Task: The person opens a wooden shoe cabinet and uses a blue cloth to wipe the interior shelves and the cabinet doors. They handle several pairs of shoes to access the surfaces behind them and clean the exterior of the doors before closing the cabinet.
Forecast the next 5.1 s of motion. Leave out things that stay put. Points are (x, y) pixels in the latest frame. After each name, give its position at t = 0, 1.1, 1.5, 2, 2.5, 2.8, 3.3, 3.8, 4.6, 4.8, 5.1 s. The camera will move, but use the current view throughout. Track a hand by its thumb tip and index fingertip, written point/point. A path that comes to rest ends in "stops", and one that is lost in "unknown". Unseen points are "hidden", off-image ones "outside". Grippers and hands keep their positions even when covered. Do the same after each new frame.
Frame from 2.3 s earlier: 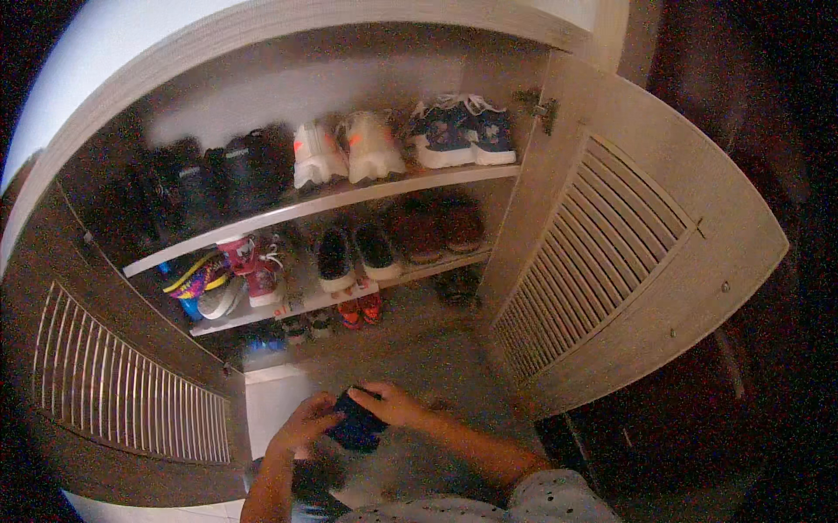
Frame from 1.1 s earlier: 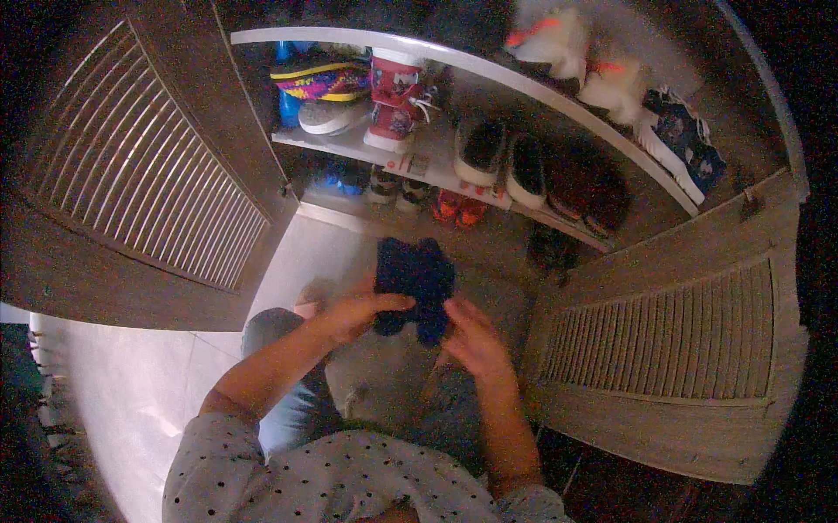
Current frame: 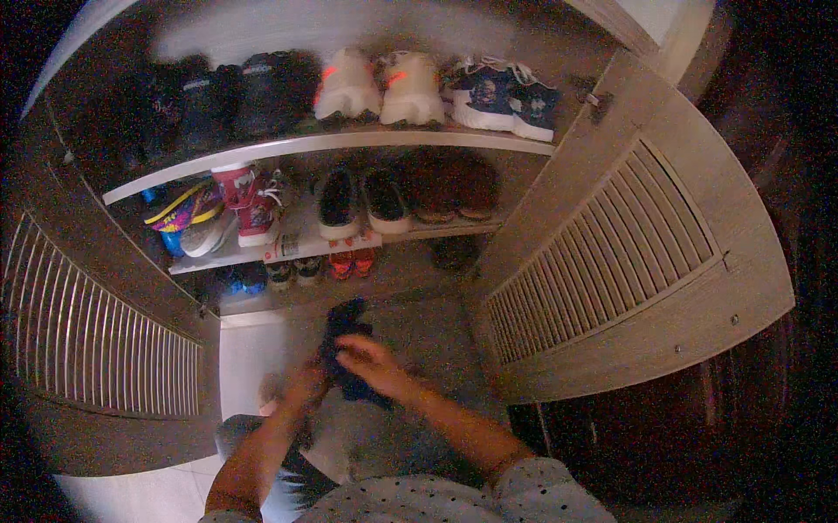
blue cloth: (348, 350) (359, 343) (359, 325) (353, 320) (347, 330) (331, 350) (350, 364) (344, 372) (237, 409) (54, 238) hidden
louvered wooden cabinet door: (105, 333) (105, 333) (105, 333) (105, 333) (105, 333) (105, 333) (105, 333) (105, 333) (105, 333) (87, 285) (83, 293)
left hand: (324, 364)/(323, 350) (299, 325)/(343, 331) (271, 325)/(302, 321) (292, 316)/(280, 297) (272, 317)/(276, 310) (308, 314)/(309, 297) (322, 388)/(339, 320) (302, 385)/(316, 377) (116, 408)/(98, 399) (79, 369)/(51, 365) (75, 366)/(47, 357)
right hand: (341, 357)/(336, 342) (426, 291)/(408, 296) (452, 269)/(430, 267) (415, 311)/(416, 295) (394, 323)/(393, 315) (346, 382)/(337, 372) (370, 348)/(360, 339) (356, 368)/(350, 353) (214, 357)/(197, 362) (40, 193)/(51, 170) unknown

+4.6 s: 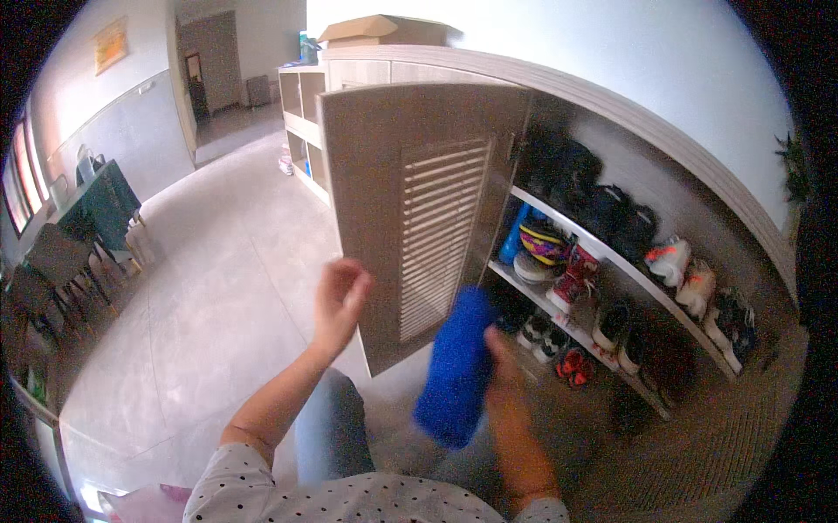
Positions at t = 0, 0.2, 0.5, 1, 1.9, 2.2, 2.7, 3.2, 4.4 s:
blue cloth: (456, 366) (500, 190) (334, 102) (361, 95) (343, 89) (339, 115) (361, 329) (467, 205) (563, 169)
louvered wooden cabinet door: (432, 229) (427, 213) (423, 215) (425, 226) (412, 214) (406, 250) (438, 206) (429, 201) (452, 196)
left hand: (371, 285)/(360, 266) (366, 239)/(339, 211) (367, 235)/(343, 205) (368, 254)/(350, 226) (375, 244)/(351, 212) (365, 291)/(366, 258) (310, 233)/(325, 225) (368, 198)/(363, 184) (323, 199)/(327, 184)
right hand: (486, 329)/(459, 322) (525, 169)/(516, 157) (333, 101)/(334, 78) (383, 91)/(392, 84) (362, 96)/(365, 83) (342, 176)/(329, 156) (361, 340)/(362, 329) (454, 221)/(467, 199) (570, 150)/(579, 147)

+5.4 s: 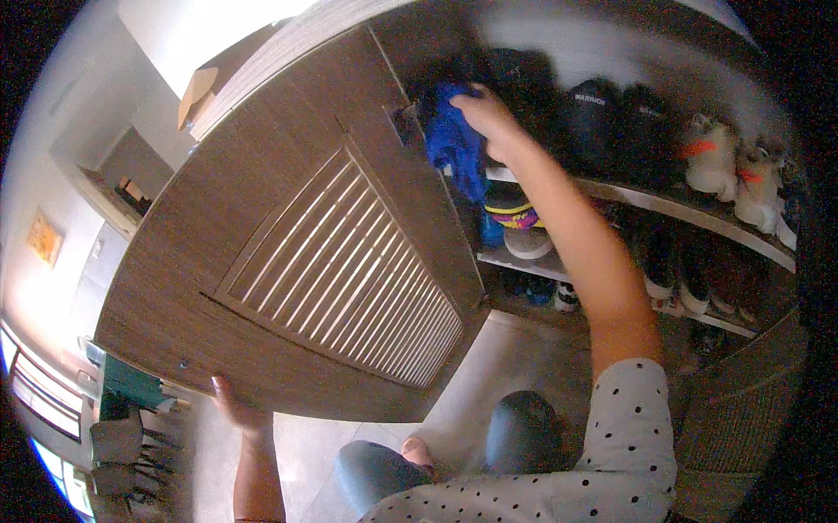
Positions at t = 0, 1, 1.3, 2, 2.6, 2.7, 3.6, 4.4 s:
blue cloth: (453, 139) (412, 219) (454, 295) (470, 321) (483, 299) (486, 296) (448, 377) (451, 375)
louvered wooden cabinet door: (338, 268) (307, 286) (302, 287) (293, 307) hidden hidden hidden (366, 326)
left hand: (210, 379)/(216, 345) (193, 390)/(197, 360) (178, 385)/(177, 357) (163, 378)/(151, 357) unknown
right hand: (453, 96)/(452, 91) (404, 239)/(418, 218) (430, 286)/(444, 271) (477, 308)/(485, 306) (487, 309)/(482, 286) (490, 309)/(488, 287) (455, 361)/(457, 359) (448, 356)/(450, 354)

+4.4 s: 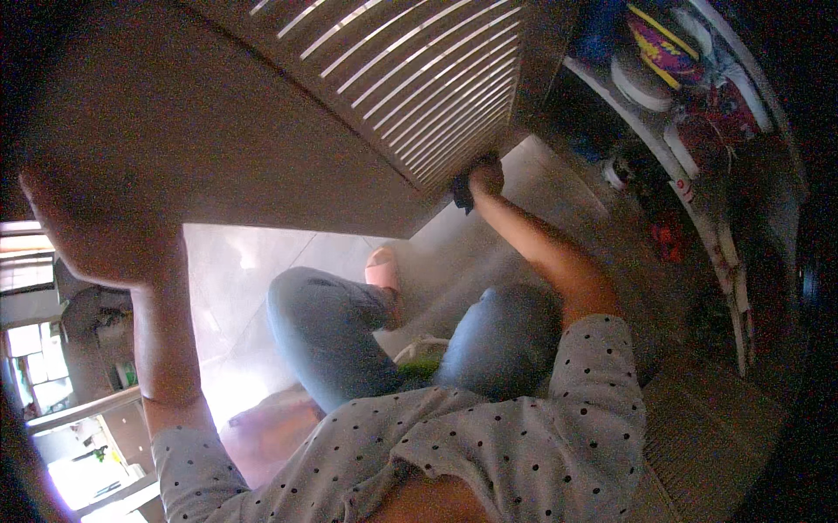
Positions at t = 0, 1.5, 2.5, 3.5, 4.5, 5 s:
blue cloth: (467, 183) (568, 321) (590, 368) (593, 372) (585, 346) (592, 349)
louvered wooden cabinet door: (380, 85) (409, 10) (405, 117) stops
small black and white sneaker: (618, 171) (618, 171) (618, 171) (616, 163) (607, 149) (607, 149)
small black and white sneaker: (640, 186) (640, 186) (640, 186) (640, 186) (624, 175) (625, 168)
left hand: (55, 172)/(62, 115) (443, 231)/(454, 225) (587, 126)/(597, 108) (608, 163)/(625, 155) (627, 184)/(635, 179) (617, 230)/(623, 227)
right hand: (473, 158)/(473, 156) (588, 313)/(582, 300) (593, 411)/(602, 392) (600, 404)/(607, 392) (589, 387)/(608, 360) (596, 378)/(611, 354)

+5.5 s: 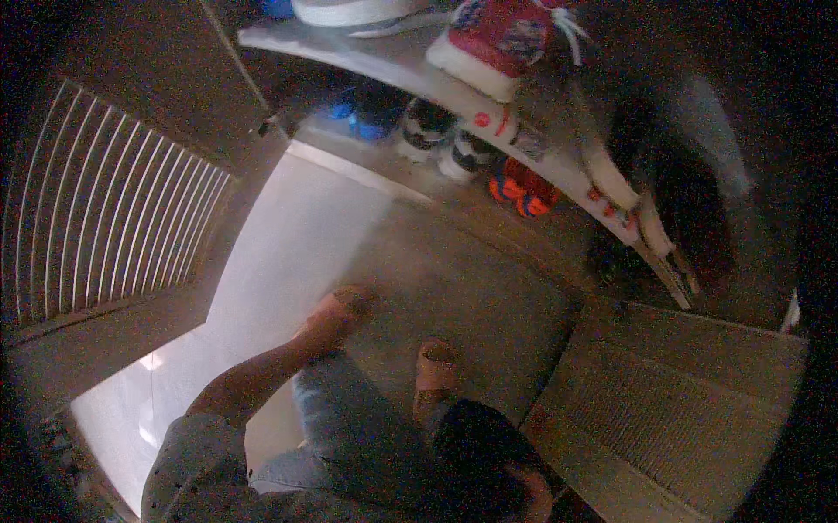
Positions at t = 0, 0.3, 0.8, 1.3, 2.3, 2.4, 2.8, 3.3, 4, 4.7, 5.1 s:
blue cloth: (479, 452) (472, 456) (468, 449) (472, 438) (509, 326) (535, 308) (603, 287) (695, 212) (769, 125) hidden (795, 207)
louvered wooden cabinet door: (668, 412) (668, 412) (668, 412) (668, 412) (668, 412) (668, 412) (668, 412) (751, 288) (770, 249) (769, 232) (737, 311)
left hand: (360, 315)/(374, 301) (352, 314)/(362, 307) (349, 315)/(355, 308) (352, 308)/(365, 295) (357, 285)/(358, 277) (375, 265)/(373, 256) (565, 267)/(574, 272) (712, 180)/(722, 199) unknown
right hand: (508, 492)/(517, 458) (498, 496)/(505, 463) (480, 490)/(491, 458) (482, 481)/(491, 447) (537, 329)/(527, 310) (556, 308)/(555, 294) (600, 303)/(605, 282) (749, 360)/(762, 372) (748, 313)/(758, 328) (742, 300)/(753, 314) (715, 370)/(719, 390)

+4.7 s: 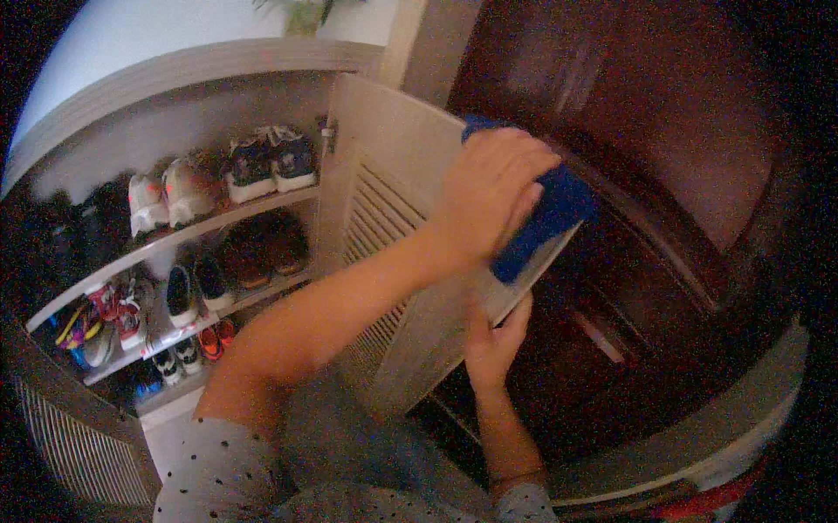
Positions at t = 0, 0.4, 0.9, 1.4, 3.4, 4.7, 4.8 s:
blue cloth: (543, 209) (435, 152) (405, 179) (393, 158) (352, 314) (343, 362) (342, 374)
louvered wooden cabinet door: (412, 235) (447, 360) (442, 374) (457, 342) (444, 338) (466, 331) (468, 336)
left hand: (537, 188)/(547, 157) (436, 182)/(423, 135) (399, 190)/(391, 171) (396, 141)/(390, 137) (370, 328)/(357, 310) (341, 373)/(331, 366) (352, 379)/(341, 370)
right hand: (473, 300)/(508, 279) (507, 382)/(550, 367) (534, 421)/(576, 413) (549, 416)/(596, 407) (591, 415)/(624, 399) (622, 382)/(643, 357) (624, 388)/(646, 363)

